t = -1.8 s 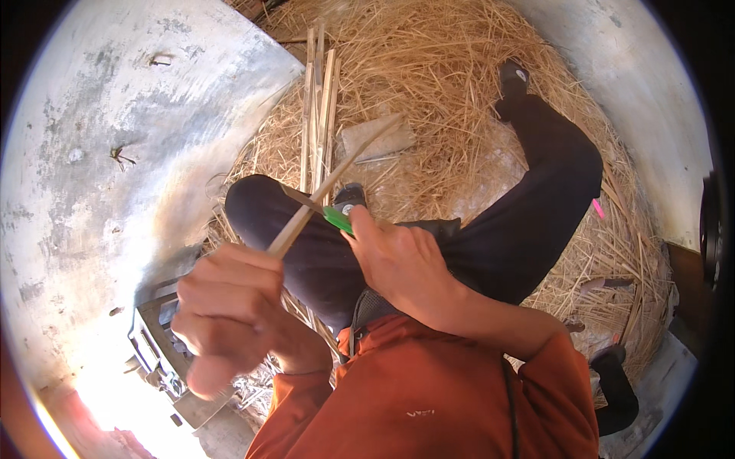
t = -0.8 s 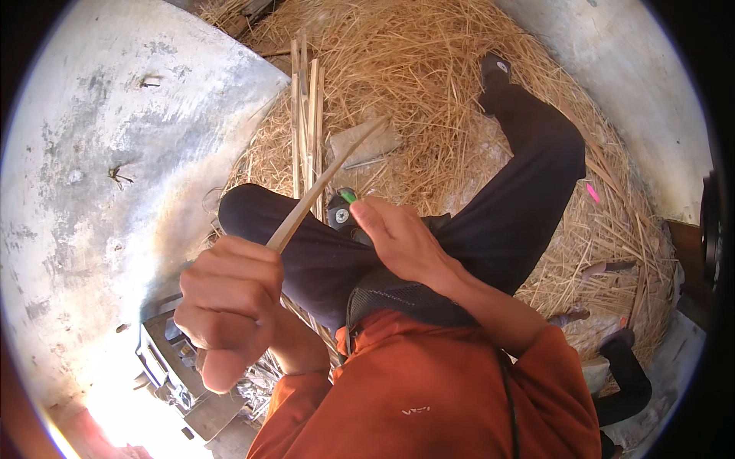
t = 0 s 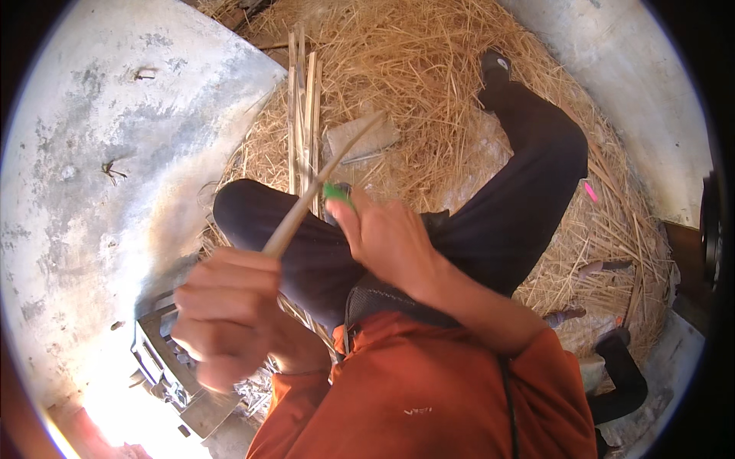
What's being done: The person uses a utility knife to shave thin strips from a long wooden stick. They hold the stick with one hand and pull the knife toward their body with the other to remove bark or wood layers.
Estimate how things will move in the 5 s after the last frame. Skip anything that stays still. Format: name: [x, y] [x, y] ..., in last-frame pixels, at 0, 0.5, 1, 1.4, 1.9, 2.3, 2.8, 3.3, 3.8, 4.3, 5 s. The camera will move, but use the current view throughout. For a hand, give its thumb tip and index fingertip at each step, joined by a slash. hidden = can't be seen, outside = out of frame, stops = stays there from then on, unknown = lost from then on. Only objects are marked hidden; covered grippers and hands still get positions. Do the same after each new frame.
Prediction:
long wooden stick: [307, 199] [311, 190] [308, 188] [322, 176] [309, 170] [310, 156] [317, 162] [295, 155] [288, 151] [294, 137] [310, 160]
green utility knife: [334, 193] [349, 195] [405, 137] [352, 166] [367, 137] [362, 129] [401, 122] [412, 106] [406, 115] [407, 123] [379, 126]
left hand: [226, 382]/[255, 338] [225, 345]/[239, 330] [196, 388]/[238, 320] [228, 334]/[242, 320] [188, 331]/[205, 329] [190, 305]/[205, 321] [209, 359]/[187, 286] [142, 219]/[160, 242] [147, 241]/[168, 267] [144, 300]/[165, 287] [167, 333]/[198, 325]
right hand: [343, 195]/[367, 206] [358, 201]/[374, 212] [406, 144]/[413, 163] [360, 176]/[373, 188] [371, 139]/[388, 158] [369, 130]/[384, 148] [401, 124]/[414, 136] [406, 110]/[428, 120] [401, 124]/[412, 125] [411, 125]/[418, 131] [385, 126]/[391, 127]

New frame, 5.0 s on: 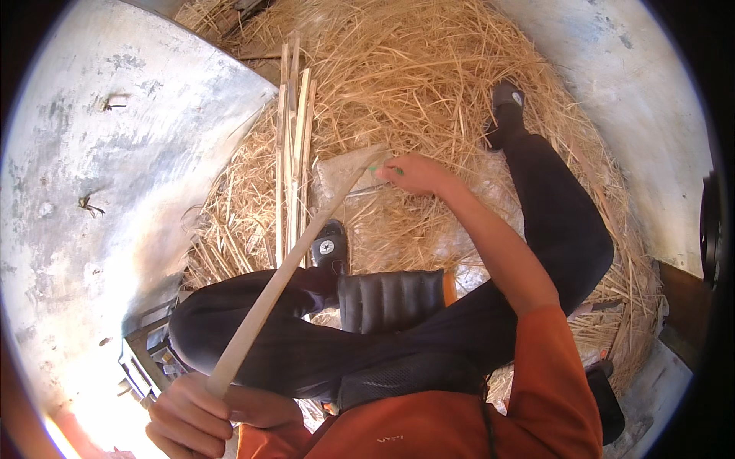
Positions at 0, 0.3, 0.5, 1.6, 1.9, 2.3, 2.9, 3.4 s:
long wooden stick: [293, 259] [282, 264] [253, 286] [229, 380] [240, 413] [226, 366] [247, 401] [249, 387]
green utility knife: [374, 170] [421, 159] [385, 136] [320, 267] [356, 203] [373, 197] [336, 258] [318, 293]
left hand: outside/[201, 440] [163, 456]/[192, 430] outside/[195, 436] outside/[204, 440] outside/[227, 445] [155, 446]/[189, 424] outside/[236, 457] outside/[217, 446]
right hand: [381, 172]/[388, 170] [420, 163]/[431, 164] [388, 147]/[395, 151] [322, 283]/[336, 273] [355, 212]/[374, 210] [375, 213]/[388, 215] [335, 281]/[352, 276] [323, 312]/[340, 309]

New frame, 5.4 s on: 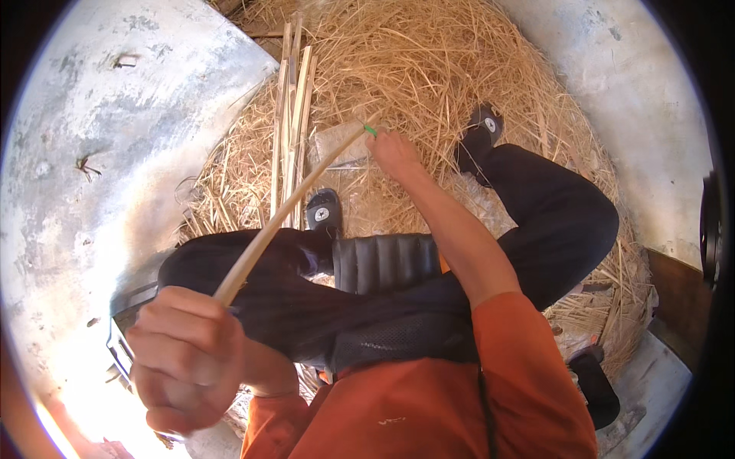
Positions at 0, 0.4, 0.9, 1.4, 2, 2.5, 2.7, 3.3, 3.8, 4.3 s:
long wooden stick: [285, 210] [290, 193] [261, 228] [303, 277] [302, 242] [272, 232] [284, 240] [297, 272] [332, 280] [274, 231]
green utility knife: [370, 131] [401, 131] [378, 108] [359, 205] [380, 166] [322, 244] [333, 242] [346, 202] [396, 148] [358, 162]
left hand: [132, 387]/[169, 381] [140, 306]/[149, 309] [180, 427]/[206, 377] [267, 442]/[267, 404] [214, 417]/[221, 383] [189, 394]/[202, 374] [223, 421]/[229, 392] [237, 423]/[243, 390] [253, 429]/[249, 391] [120, 365]/[189, 363]
right hand: [373, 138]/[384, 142] [403, 140]/[408, 139] [382, 121]/[394, 126] [352, 227]/[370, 224] [378, 179]/[391, 182] [338, 254]/[350, 254] [330, 262]/[349, 259] [347, 217]/[362, 215] [394, 160]/[401, 162] [361, 176]/[371, 168]

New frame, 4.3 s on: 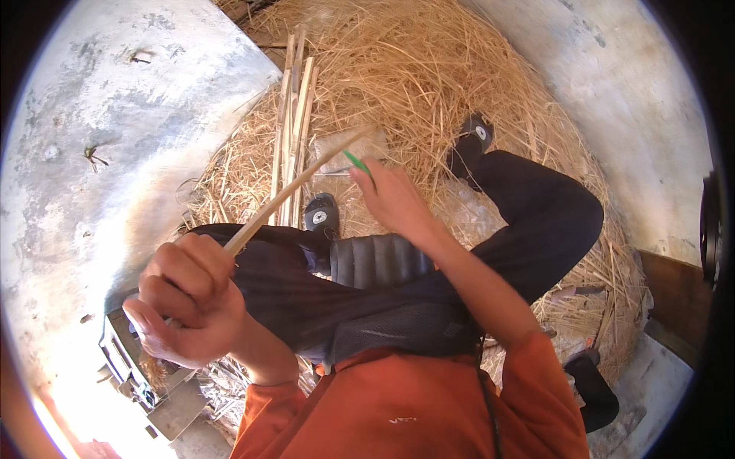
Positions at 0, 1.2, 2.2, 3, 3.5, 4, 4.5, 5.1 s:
long wooden stick: [285, 194] [290, 171] [300, 210] [285, 217] [323, 225] [286, 199] [310, 231] [325, 222]
green utility knife: [355, 161] [385, 122] [352, 172] [323, 220] [357, 168] [361, 158] [339, 210] [364, 175]
left hand: [124, 309]/[192, 321] [129, 334]/[180, 330] [218, 347]/[229, 349] [202, 352]/[216, 339] [256, 383]/[252, 354] [169, 326]/[203, 327] [256, 377]/[256, 350] [255, 375]/[260, 355]
right hand: [357, 172]/[367, 167] [385, 124]/[408, 138] [355, 184]/[367, 185] [327, 233]/[347, 231] [366, 182]/[375, 178] [364, 181]/[364, 188] [340, 235]/[355, 231] [360, 195]/[373, 196]

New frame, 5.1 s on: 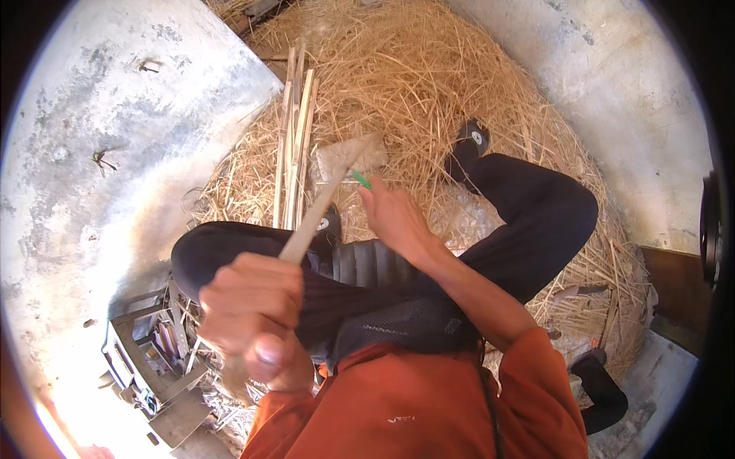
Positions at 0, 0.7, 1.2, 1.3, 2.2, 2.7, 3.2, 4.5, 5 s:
long wooden stick: [319, 207] [292, 204] [301, 198] [300, 199] [314, 215] [325, 215] [300, 208] [257, 203] [264, 204]
green utility knife: [359, 179] [314, 243] [365, 206] [342, 238] [335, 221] [352, 188] [371, 172] [334, 186] [303, 247]
left hand: [253, 339]/[260, 335] [187, 300]/[230, 324] [205, 304]/[241, 317] [195, 307]/[244, 318] [246, 319]/[275, 320] [242, 306]/[271, 328] [197, 291]/[236, 317] [90, 296]/[136, 274] [128, 354]/[106, 274]
right hand: [356, 198]/[369, 199] [318, 262]/[335, 257] [364, 226]/[369, 225] [343, 257]/[351, 247] [345, 243]/[361, 238] [349, 203]/[362, 202] [370, 183]/[379, 186] [335, 197]/[343, 197] [305, 270]/[318, 259]

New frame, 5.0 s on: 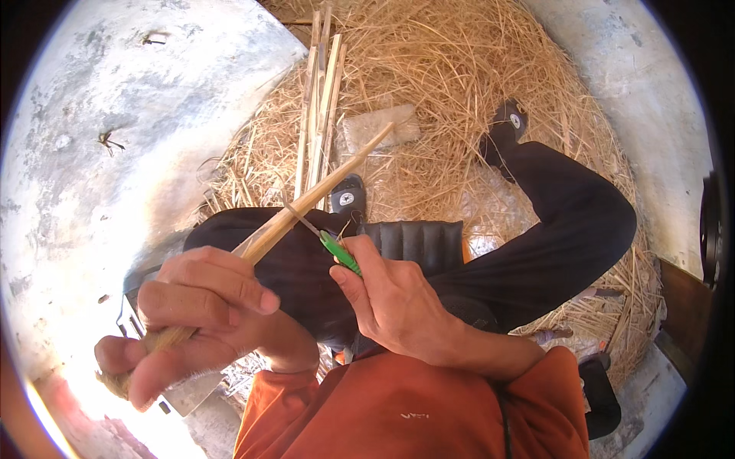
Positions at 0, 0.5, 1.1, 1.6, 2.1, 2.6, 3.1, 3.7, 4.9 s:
long wooden stick: [292, 215] [318, 252] [349, 294] [320, 277] [312, 275] [313, 263] [315, 280] [282, 252] [301, 233]
green utility knife: [334, 247] [349, 202] [394, 195] [354, 237] [343, 252] [358, 228] [387, 177] [328, 244] [359, 178]
left hand: [144, 401]/[101, 336] [144, 383]/[161, 322] [184, 422]/[208, 347] [133, 415]/[216, 428] [171, 420]/[239, 407] [163, 410]/[221, 394] [164, 401]/[221, 387] [142, 394]/[194, 379] [142, 391]/[206, 385]
right hand: [335, 274]/[351, 262] [348, 230]/[367, 226] [394, 213]/[406, 208] [354, 264]/[372, 253] [342, 274]/[362, 266] [352, 247]/[369, 239] [380, 192]/[392, 185] [326, 265]/[344, 256] [367, 197]/[378, 193]

